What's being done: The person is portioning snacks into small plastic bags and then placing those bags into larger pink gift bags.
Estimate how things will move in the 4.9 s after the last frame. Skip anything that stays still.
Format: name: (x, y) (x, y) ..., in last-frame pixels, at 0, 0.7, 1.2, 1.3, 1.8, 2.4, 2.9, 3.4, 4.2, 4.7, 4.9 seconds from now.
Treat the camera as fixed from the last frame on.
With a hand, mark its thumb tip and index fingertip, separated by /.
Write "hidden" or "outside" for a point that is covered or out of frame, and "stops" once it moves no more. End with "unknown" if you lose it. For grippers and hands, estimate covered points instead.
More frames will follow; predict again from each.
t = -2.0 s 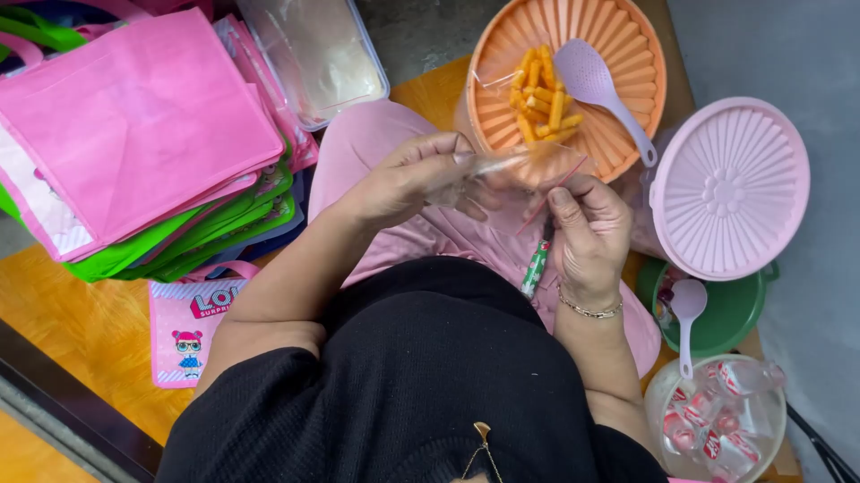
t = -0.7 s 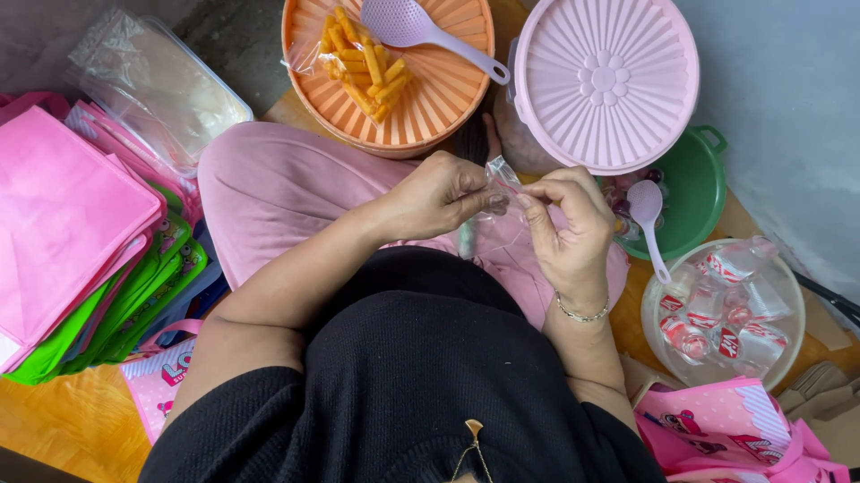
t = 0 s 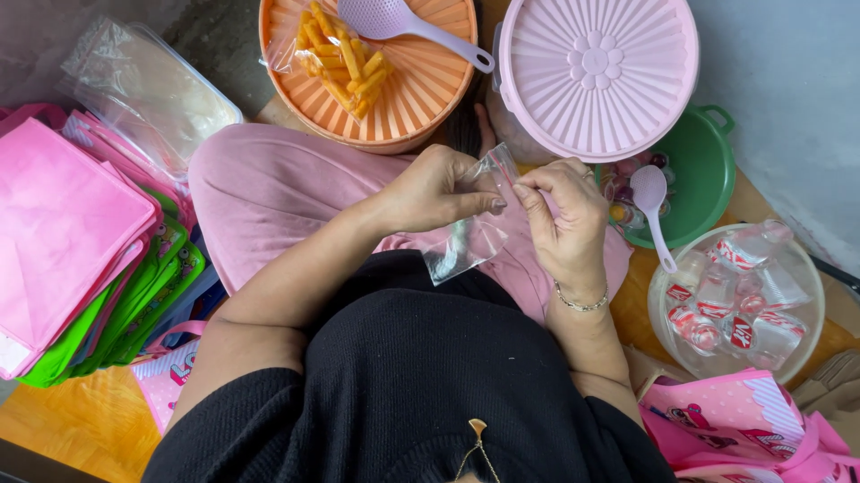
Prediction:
small clear zip bag: (473, 221) (466, 251) (464, 269) (464, 271) (458, 286) (460, 266) (516, 230) (491, 223) (465, 190) (467, 241) (460, 236)
left hand: (508, 208)/(494, 209) (492, 232)/(470, 227) (509, 263)/(478, 247) (508, 268)/(477, 249) (506, 273)/(494, 265) (489, 237)/(458, 235) (492, 237)/(466, 188) (495, 242)/(486, 252) (478, 259)/(459, 264) (475, 262)/(483, 194) (469, 258)/(472, 199)
right hand: (517, 180)/(516, 184) (495, 230)/(510, 212) (499, 247)/(505, 222) (494, 253)/(500, 225) (495, 253)/(490, 210) (505, 234)/(509, 243) (523, 223)/(552, 250) (489, 240)/(491, 257) (504, 213)/(508, 209) (467, 231)/(471, 222) (516, 161)/(536, 150)

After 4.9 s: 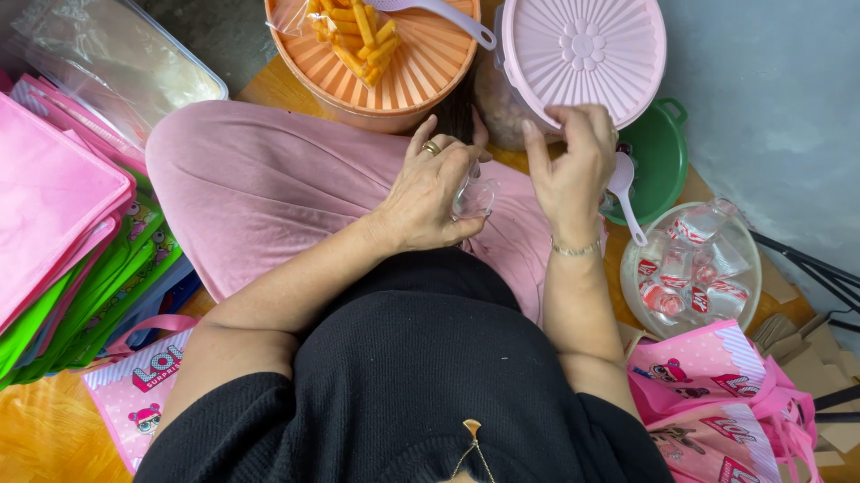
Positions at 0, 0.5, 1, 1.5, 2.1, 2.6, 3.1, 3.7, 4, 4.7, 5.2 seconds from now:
small clear zip bag: (472, 197) (459, 194) (460, 197) (444, 183) (429, 167) (379, 156) (416, 146) (425, 156) (425, 154) (531, 48) (627, 24)
round pink ribbed lid: (583, 47) (586, 51) (614, 34) (735, 154) (638, 168) stops
lilac textured rice paddle: (417, 3) (417, 3) (417, 3) (417, 3) (417, 3) outside (616, 40) (585, 78) (573, 93) (621, 29) (714, 8)
left hand: (479, 221)/(486, 159) (475, 212)/(471, 165) (479, 212)/(472, 173) (468, 203)/(459, 158) (453, 189)/(441, 135) (410, 176)/(384, 128) (442, 163)/(425, 119) (447, 174)/(438, 126) (447, 174)/(439, 125) (555, 72)/(534, 7) (633, 58)/outside
right hand: (528, 121)/(546, 111) (505, 94)/(526, 75) (572, 91)/(578, 83) (689, 187)/(704, 174) (584, 77)/(591, 69) (457, 6)/outside (634, 67)/(630, 48) (564, 92)/(556, 94) (560, 88)/(550, 87) (639, 36)/(624, 44) (740, 11)/(735, 40)

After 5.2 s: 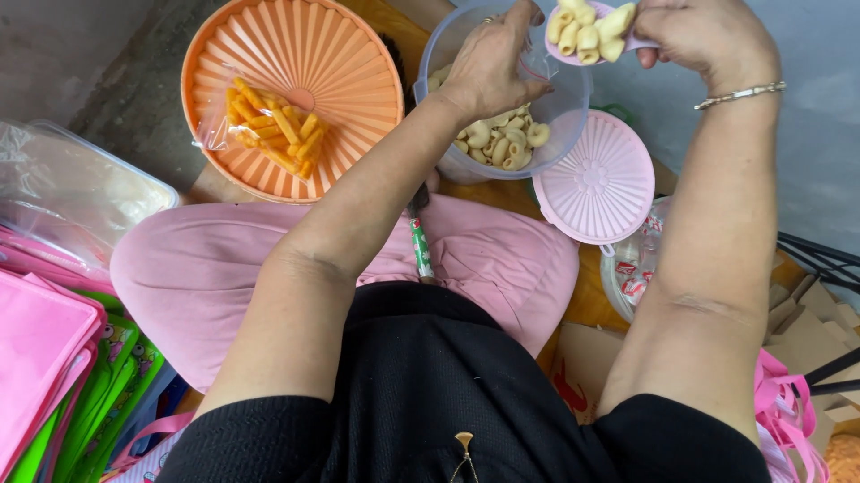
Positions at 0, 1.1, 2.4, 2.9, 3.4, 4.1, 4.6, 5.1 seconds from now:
small clear zip bag: (536, 62) (507, 74) (519, 77) (532, 94) (514, 138) (497, 157) (480, 198) (487, 189)
lilac textured rice paddle: (611, 39) (558, 60) (552, 36) (568, 47) (519, 92) (544, 126) (530, 175) (543, 218)
left hand: (550, 91)/(534, 25) (501, 100)/(497, 50) (530, 98)/(510, 37) (552, 129)/(518, 31) (489, 114)/(489, 97) (534, 193)/(502, 112) (486, 214)/(460, 158) (436, 209)/(397, 136)
right hand: (641, 31)/(643, 58) (572, 66)/(561, 66) (531, 55)/(549, 57) (554, 68)/(581, 83) (535, 114)/(541, 116) (547, 141)/(562, 157) (506, 188)/(522, 167) (523, 203)/(548, 215)

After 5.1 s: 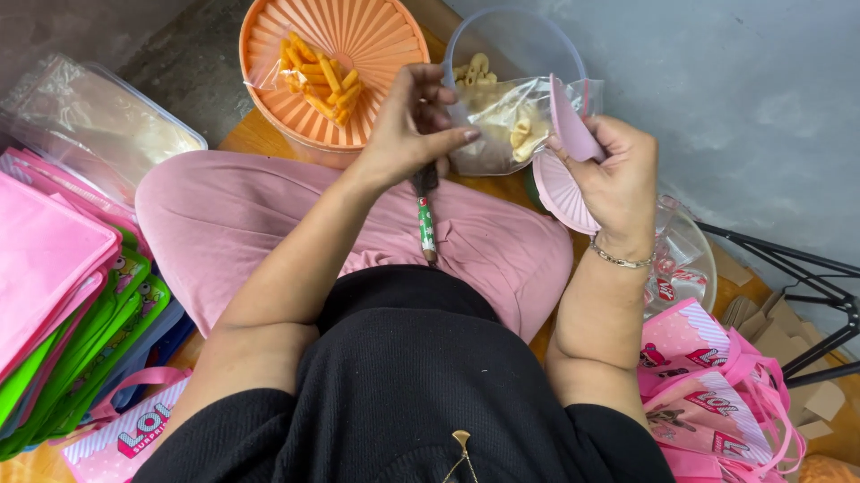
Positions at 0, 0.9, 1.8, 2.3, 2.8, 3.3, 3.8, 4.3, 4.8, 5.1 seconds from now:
small clear zip bag: (517, 125) (510, 164) (455, 167) (432, 112) (426, 102) (434, 107) (438, 113) (439, 114) (469, 31) (478, 51)
lilac textured rice paddle: (572, 129) (565, 158) (494, 160) (542, 94) (554, 97) (560, 99) (500, 109) (500, 98) (561, 69) (550, 70)
left hand: (472, 138)/(442, 76) (486, 171)/(485, 165) (470, 193)/(460, 143) (461, 141)/(427, 90) (454, 125)/(421, 77) (459, 130)/(435, 83) (457, 135)/(437, 91) (457, 137)/(437, 107) (494, 54)/(466, 11) (489, 82)/(471, 29)
right hand: (546, 141)/(568, 151) (572, 168)/(570, 167) (473, 192)/(490, 145) (559, 106)/(550, 97) (531, 107)/(528, 118) (524, 110)/(503, 119) (510, 108)/(494, 109) (511, 92)/(500, 96) (583, 66)/(568, 66) (570, 74)/(557, 73)

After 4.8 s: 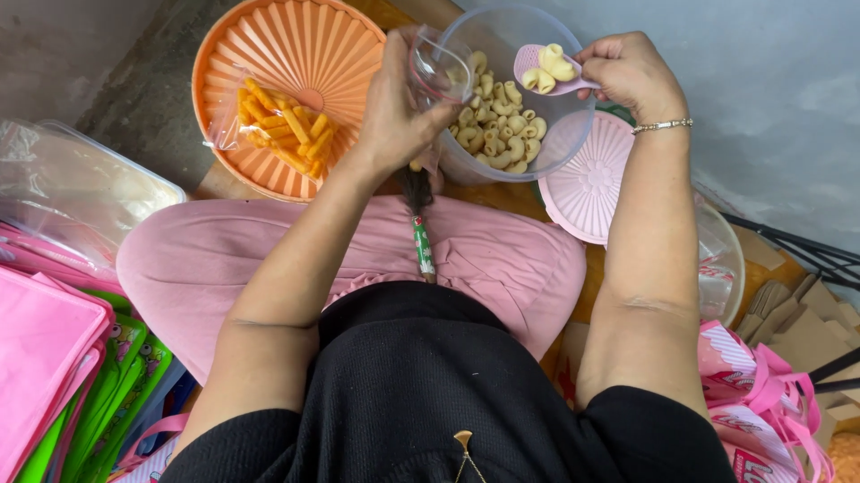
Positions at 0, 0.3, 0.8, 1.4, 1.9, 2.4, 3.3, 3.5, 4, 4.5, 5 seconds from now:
small clear zip bag: (439, 71) (455, 85) (527, 68) (530, 71) (533, 73) (517, 99) (502, 111) (507, 111) (519, 115) (500, 124) (481, 107)
lilac textured rice paddle: (559, 72) (546, 75) (578, 29) (567, 51) (600, 66) (577, 107) (547, 128) (553, 121) (570, 122) (547, 138) (542, 80)
left hand: (471, 96)/(434, 46) (470, 120)/(444, 60) (545, 92)/(509, 38) (539, 91)/(524, 46) (511, 116)/(505, 76) (522, 144)/(528, 104) (505, 145)/(512, 106) (500, 151)/(508, 86) (498, 145)/(468, 67) (509, 159)/(497, 101) (511, 141)/(481, 69)
right hand: (585, 69)/(567, 69) (570, 79)/(555, 78) (614, 38)/(595, 17) (531, 90)/(574, 36) (571, 77)/(585, 79) (553, 123)/(543, 110) (532, 136)/(531, 120) (543, 124)/(543, 114) (552, 126)/(561, 124) (531, 147)/(538, 125) (544, 95)/(549, 71)

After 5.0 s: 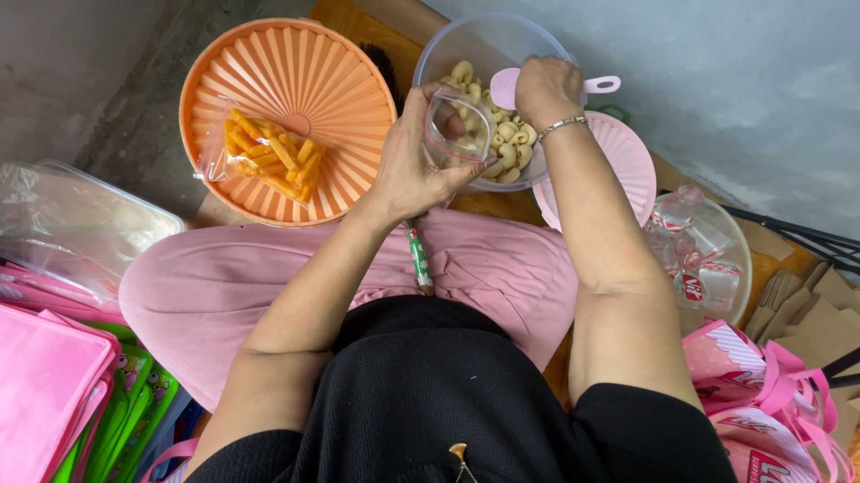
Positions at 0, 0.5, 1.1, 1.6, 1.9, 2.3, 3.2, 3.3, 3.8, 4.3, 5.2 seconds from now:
small clear zip bag: (457, 130) (446, 130) (444, 129) (431, 107) (466, 79) (500, 71) (502, 77) (500, 78) (504, 95) (518, 99) (514, 173)
lilac textured rice paddle: (527, 89) (535, 106) (519, 100) (503, 94) (534, 84) (579, 90) (556, 42) (559, 35) (522, 54) (534, 74) (588, 125)
left hand: (489, 162)/(454, 92) (474, 161)/(444, 99) (472, 161)/(441, 104) (466, 136)/(434, 80) (497, 109)/(466, 53) (517, 105)/(497, 38) (516, 97)/(491, 41) (514, 93)/(490, 43) (516, 110)/(499, 67) (547, 116)/(517, 62) (513, 199)/(528, 150)
right hand: (530, 103)/(534, 79) (493, 115)/(492, 126) (499, 126)/(490, 131) (496, 100)/(491, 96) (543, 81)/(529, 76) (589, 88)/(577, 83) (572, 60)/(569, 33) (580, 57)/(581, 27) (506, 83)/(526, 59) (528, 100)/(526, 67) (552, 142)/(546, 131)

